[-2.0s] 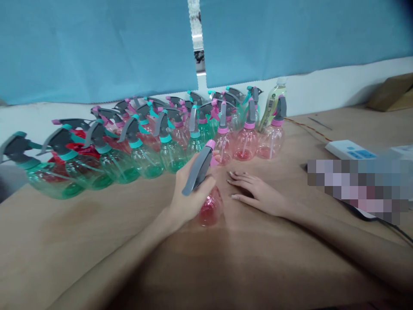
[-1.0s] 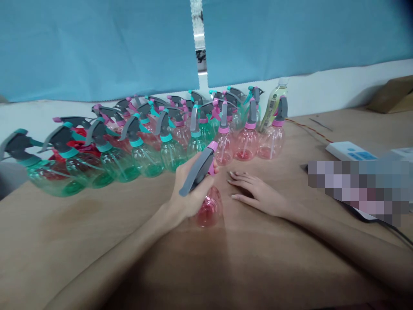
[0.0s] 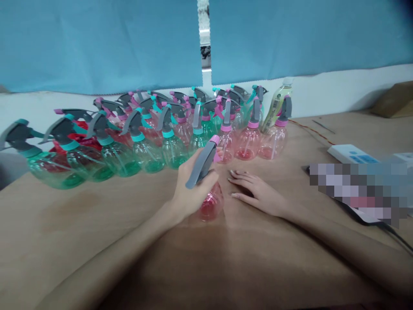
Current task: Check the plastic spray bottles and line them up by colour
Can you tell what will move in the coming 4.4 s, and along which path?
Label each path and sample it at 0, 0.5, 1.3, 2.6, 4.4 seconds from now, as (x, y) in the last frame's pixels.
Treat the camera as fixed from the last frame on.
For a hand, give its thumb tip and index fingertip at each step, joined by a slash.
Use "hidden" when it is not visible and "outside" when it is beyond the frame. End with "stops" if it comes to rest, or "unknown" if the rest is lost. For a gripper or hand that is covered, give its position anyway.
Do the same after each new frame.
pink spray bottle: (209, 189) (211, 189) (211, 188) (227, 191) (287, 141)
left hand: (212, 173)/(213, 169) (212, 173)/(213, 169) (212, 173)/(213, 171) (256, 164)/(250, 145) (255, 180)/(253, 176)
right hand: (234, 197)/(227, 181) (235, 197)/(227, 181) (235, 198)/(227, 181) (246, 217)/(242, 176) (297, 149)/(318, 120)

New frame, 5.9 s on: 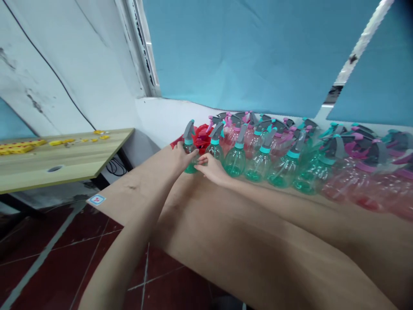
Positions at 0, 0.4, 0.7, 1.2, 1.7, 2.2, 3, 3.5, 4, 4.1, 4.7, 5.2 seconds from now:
green spray bottle: (193, 156) (194, 167) (223, 185) (334, 222) (346, 217) (344, 210) (345, 210) (349, 209) (347, 209) stops
right hand: (194, 167)/(197, 160) (190, 186)/(199, 160) (224, 202)/(228, 172) (356, 264)/(336, 209) (383, 261)/(353, 213) (365, 235)/(346, 204) (361, 231)/(343, 205) (361, 229)/(343, 205) unknown

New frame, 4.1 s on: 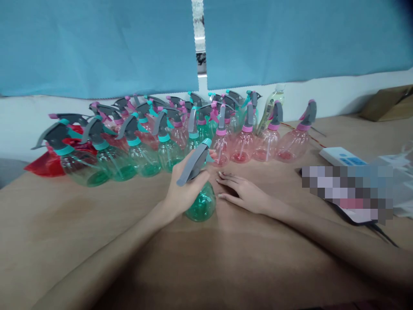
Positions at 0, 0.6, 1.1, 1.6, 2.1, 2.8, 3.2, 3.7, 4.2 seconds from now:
left hand: (207, 172)/(214, 156) (209, 172)/(213, 157) (206, 174)/(212, 156) (208, 171)/(214, 159) (206, 173)/(210, 168) (207, 171)/(212, 154) (205, 173)/(211, 153) (207, 172)/(212, 149) (206, 174)/(213, 152)

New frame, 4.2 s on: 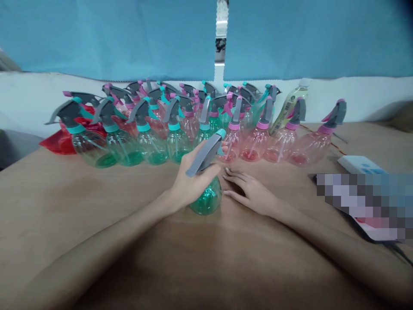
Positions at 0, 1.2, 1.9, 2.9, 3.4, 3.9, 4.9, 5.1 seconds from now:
left hand: (215, 167)/(224, 145) (215, 166)/(225, 158) (217, 166)/(226, 151) (216, 166)/(223, 151) (218, 166)/(224, 150) (217, 167)/(224, 151) (216, 166)/(226, 157) (217, 166)/(224, 159)

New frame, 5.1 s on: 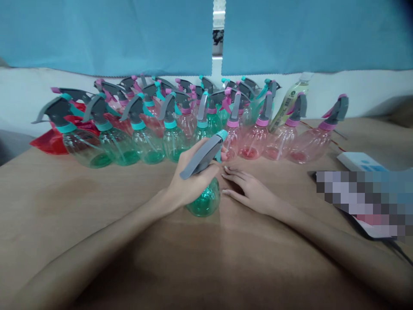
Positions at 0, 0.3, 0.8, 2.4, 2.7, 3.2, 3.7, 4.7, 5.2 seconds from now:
left hand: (214, 166)/(222, 159) (215, 166)/(221, 161) (214, 166)/(223, 154) (211, 168)/(220, 155) (213, 168)/(225, 145) (215, 177)/(233, 154) (217, 171)/(220, 159) (224, 170)/(223, 140) (223, 200)/(204, 138)

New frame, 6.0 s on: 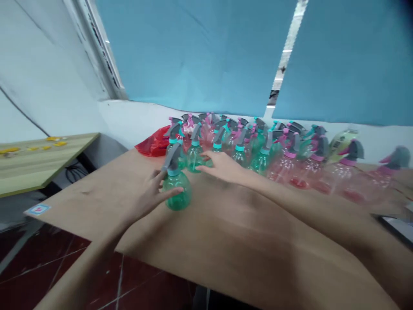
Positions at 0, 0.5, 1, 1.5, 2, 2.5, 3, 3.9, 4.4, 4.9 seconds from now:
green spray bottle: (176, 183) (162, 164) (153, 152) (151, 151) (155, 145) stops
green spray bottle: (177, 146) (177, 146) (174, 152) (168, 159) (219, 204) (293, 211) (284, 196) (279, 188) stops
right hand: (197, 167)/(200, 157) (159, 156)/(179, 148) (163, 152)/(175, 152) (156, 164)/(171, 158) (214, 217)/(212, 189) (291, 230)/(276, 207) (290, 194)/(286, 187) (277, 196)/(272, 189) stops

